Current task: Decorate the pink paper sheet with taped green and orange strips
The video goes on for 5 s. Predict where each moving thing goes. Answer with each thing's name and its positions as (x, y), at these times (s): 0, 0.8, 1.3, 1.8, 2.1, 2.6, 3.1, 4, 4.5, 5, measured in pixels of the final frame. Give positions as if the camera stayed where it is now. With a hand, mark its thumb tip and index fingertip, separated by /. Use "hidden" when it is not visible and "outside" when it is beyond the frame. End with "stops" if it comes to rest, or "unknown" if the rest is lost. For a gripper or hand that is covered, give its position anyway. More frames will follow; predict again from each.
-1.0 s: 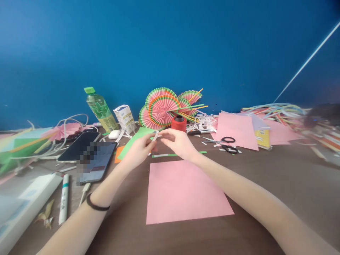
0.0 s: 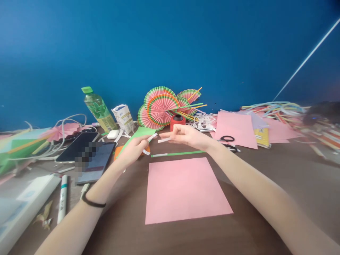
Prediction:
white tape roll: (145, 147) (139, 144) (139, 144) (139, 144) (139, 144) (139, 144) (139, 144) (139, 144) (137, 140) (151, 139)
white tape piece with backing: (164, 140) (176, 152) stops
left hand: (147, 142)/(155, 142) (163, 154)/(170, 153) (163, 156)/(171, 154) (165, 157)/(172, 154) (167, 157)/(173, 153) (167, 160)/(175, 155) (167, 160)/(175, 154) (166, 159)/(174, 154) (150, 147)/(152, 144) (153, 144)/(154, 145)
right hand: (168, 138)/(174, 139) (179, 149)/(182, 152) (179, 150)/(182, 153) (180, 151)/(182, 153) (181, 151)/(182, 153) (180, 151)/(183, 154) (180, 152)/(185, 153) (183, 151)/(188, 150) (184, 148)/(185, 149) (187, 144)/(186, 147)

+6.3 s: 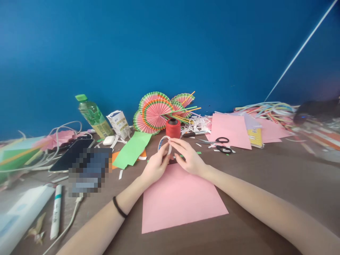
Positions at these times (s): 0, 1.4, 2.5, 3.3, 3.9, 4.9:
white tape roll: (165, 147) (165, 149) (151, 149) stops
white tape piece with backing: hidden (170, 149) (183, 146) (192, 153) (194, 154) (195, 154)
left hand: (169, 156)/(171, 143) (166, 153)/(172, 148) (159, 150)/(160, 147) (180, 168)/(182, 157) (180, 169)/(183, 157) unknown
right hand: (177, 154)/(168, 141) (177, 150)/(180, 152) (187, 145)/(190, 145) (194, 153)/(199, 153) (195, 154)/(200, 153) (198, 154)/(203, 154)

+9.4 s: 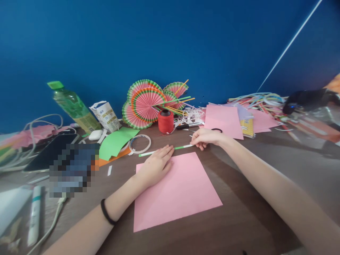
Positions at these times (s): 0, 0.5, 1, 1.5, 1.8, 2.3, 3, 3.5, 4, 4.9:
green paper strip: (167, 150) (167, 150) (167, 150) (167, 150) (167, 150) (165, 151) (165, 147) (162, 143) (164, 145) (156, 147)
white tape piece with backing: hidden hidden hidden hidden (168, 150) (165, 152) (166, 146) (164, 141) (166, 143) (184, 126)
white tape piece with backing: (188, 146) (187, 146) (187, 146) (187, 146) hidden hidden hidden hidden hidden (175, 137)
white tape piece with backing: (148, 154) (148, 154) (148, 154) (148, 154) hidden hidden hidden hidden hidden (140, 160)
right hand: (191, 146)/(194, 145) (191, 146)/(193, 146) (190, 146)/(198, 144) (182, 144)/(189, 141) (182, 147)/(188, 144) (177, 145)/(176, 146) (181, 138)/(186, 143) (171, 137)/(167, 138) (167, 147)/(166, 152) (190, 124)/(189, 127)

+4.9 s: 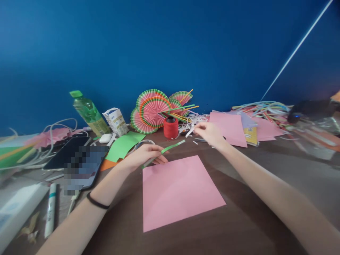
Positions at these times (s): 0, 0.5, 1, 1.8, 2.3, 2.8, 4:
green paper strip: (163, 151) (159, 153) (159, 150) (171, 150) (172, 152) (171, 152) (169, 153)
white tape piece with backing: (181, 142) (176, 151) (180, 152) (176, 151) (173, 150) (173, 147) (188, 129)
white tape piece with backing: (149, 162) (142, 160) hidden hidden hidden hidden hidden
left hand: (165, 153)/(169, 154) (157, 155)/(162, 158) (152, 146)/(155, 151) (172, 154)/(177, 158) (170, 157)/(174, 165) (171, 156)/(176, 162) (169, 159)/(175, 160)
right hand: (195, 130)/(194, 133) (194, 130)/(189, 131) (182, 151)/(178, 152) (176, 147)/(173, 150) (176, 152)/(173, 156) (179, 149)/(175, 152) (190, 131)/(187, 133)

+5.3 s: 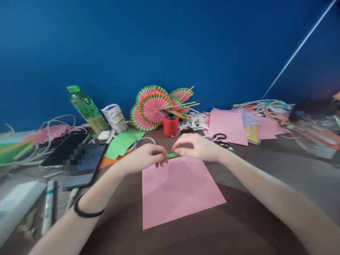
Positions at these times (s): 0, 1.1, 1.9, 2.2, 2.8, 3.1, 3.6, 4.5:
green paper strip: (171, 155) (174, 154) (177, 146) (181, 145) (180, 149) (179, 150) (180, 147) (183, 140)
left hand: (165, 157)/(166, 166) (171, 154)/(172, 159) (147, 141)/(146, 148) (132, 135)/(130, 142) (165, 144)/(171, 146) (168, 152)/(171, 152) (168, 149)/(175, 148) (164, 140)/(175, 137)
right hand: (177, 151)/(175, 152) (179, 154)/(175, 158) (181, 147)/(178, 151) (181, 146)/(178, 149) (180, 150)/(175, 152) (179, 149)/(176, 153) (180, 148)/(179, 153) (181, 141)/(177, 142)

